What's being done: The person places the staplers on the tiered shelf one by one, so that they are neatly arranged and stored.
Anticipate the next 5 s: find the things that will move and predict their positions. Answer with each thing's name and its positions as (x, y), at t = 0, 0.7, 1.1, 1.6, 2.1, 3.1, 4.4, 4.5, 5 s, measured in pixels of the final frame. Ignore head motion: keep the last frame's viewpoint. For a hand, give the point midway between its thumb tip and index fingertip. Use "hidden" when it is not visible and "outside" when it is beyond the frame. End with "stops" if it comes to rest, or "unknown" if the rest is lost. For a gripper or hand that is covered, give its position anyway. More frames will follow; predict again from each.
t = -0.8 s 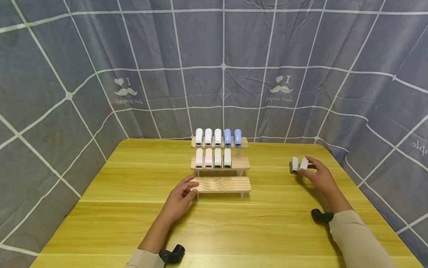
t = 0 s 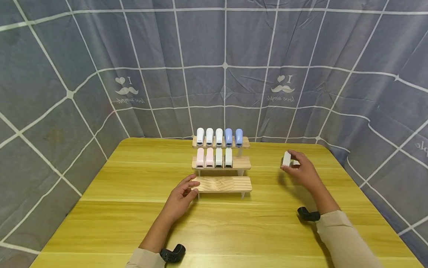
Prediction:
pale gray mini stapler: (286, 159) (269, 159) (259, 159) (249, 160) (241, 160) (239, 159) stops
right hand: (283, 158) (265, 158) (255, 159) (245, 160) (237, 160) stops

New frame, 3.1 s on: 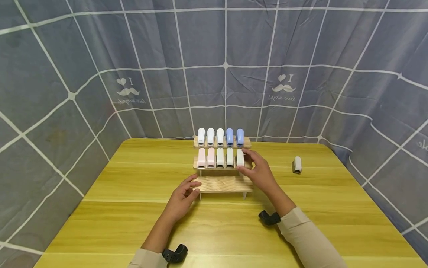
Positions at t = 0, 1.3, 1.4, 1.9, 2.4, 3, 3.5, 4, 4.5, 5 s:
right hand: (236, 159) (236, 159) (236, 159) (236, 158) (236, 159) (252, 152) (276, 154) (295, 158) (295, 161) (293, 161)

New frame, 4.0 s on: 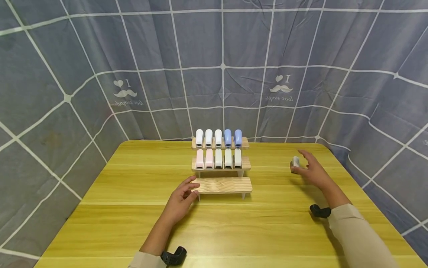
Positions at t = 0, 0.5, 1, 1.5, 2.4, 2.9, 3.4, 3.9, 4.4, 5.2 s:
pale gray mini stapler: (296, 163) (296, 163) (296, 163) (296, 165) (296, 167) (295, 169) (295, 167) (287, 166) (276, 162) (255, 158)
right hand: (294, 158) (293, 161) (292, 162) (292, 163) (293, 166) (293, 167) (291, 166) (284, 166) (273, 162) (253, 158)

